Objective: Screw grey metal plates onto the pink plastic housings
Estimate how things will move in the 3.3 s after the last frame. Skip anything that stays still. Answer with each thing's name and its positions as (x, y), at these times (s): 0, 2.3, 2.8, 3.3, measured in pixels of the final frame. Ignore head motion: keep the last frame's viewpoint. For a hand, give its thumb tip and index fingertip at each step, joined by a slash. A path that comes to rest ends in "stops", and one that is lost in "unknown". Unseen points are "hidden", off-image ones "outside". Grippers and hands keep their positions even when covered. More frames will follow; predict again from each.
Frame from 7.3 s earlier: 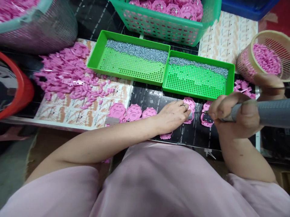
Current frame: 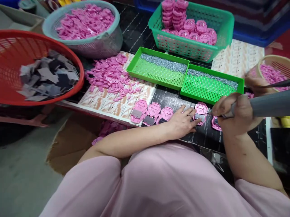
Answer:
grey electric screwdriver: (263, 106) hidden (278, 121) (278, 66)
pink plastic housing with grey plate: (200, 114) (206, 117) stops
pink plastic housing with dark plate: hidden (181, 123) (182, 122) (187, 110)
left hand: (195, 129)/(201, 118) (181, 131)/(180, 124) (181, 128)/(180, 123) (187, 115)/(186, 112)

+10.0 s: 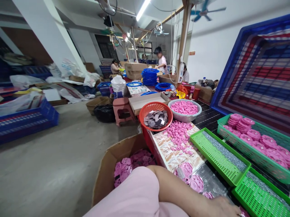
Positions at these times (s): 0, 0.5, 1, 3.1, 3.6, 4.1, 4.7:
pink plastic housing with dark plate: hidden (244, 215) outside outside outside outside outside

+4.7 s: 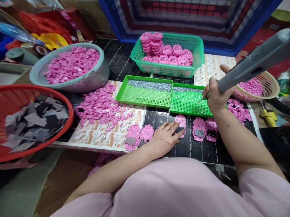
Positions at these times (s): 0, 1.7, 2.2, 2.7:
grey electric screwdriver: (247, 68) hidden hidden (237, 84)
left hand: (179, 139)/(183, 131) (183, 142)/(186, 135) stops

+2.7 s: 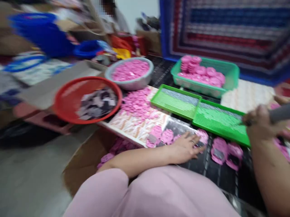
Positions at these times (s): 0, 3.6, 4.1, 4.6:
grey electric screwdriver: (277, 115) hidden (277, 147) (252, 104)
pink plastic housing with dark plate: (201, 140) (207, 146) stops
pink plastic housing with dark plate: (177, 140) (180, 146) (189, 143) (195, 138)
left hand: (199, 159)/(205, 148) (176, 154)/(178, 148) (187, 150)/(188, 146) (193, 145)/(193, 140)

